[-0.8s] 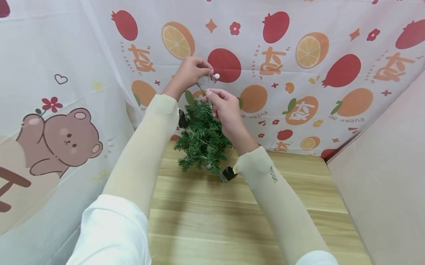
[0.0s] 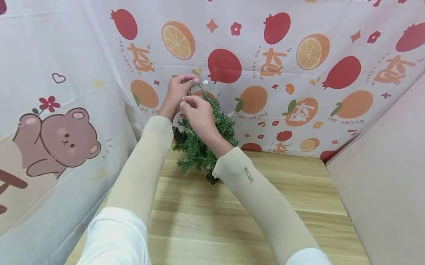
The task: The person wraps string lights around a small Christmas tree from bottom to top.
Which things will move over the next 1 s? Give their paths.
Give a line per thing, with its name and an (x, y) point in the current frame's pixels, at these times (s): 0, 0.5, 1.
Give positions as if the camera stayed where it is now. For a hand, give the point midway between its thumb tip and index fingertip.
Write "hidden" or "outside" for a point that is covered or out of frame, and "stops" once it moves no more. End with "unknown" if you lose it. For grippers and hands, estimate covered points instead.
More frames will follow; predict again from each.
string lights with small white bulbs: (205, 82) (202, 91) (200, 99)
left hand: (187, 77) (185, 86) (183, 97)
right hand: (170, 99) (168, 109) (179, 120)

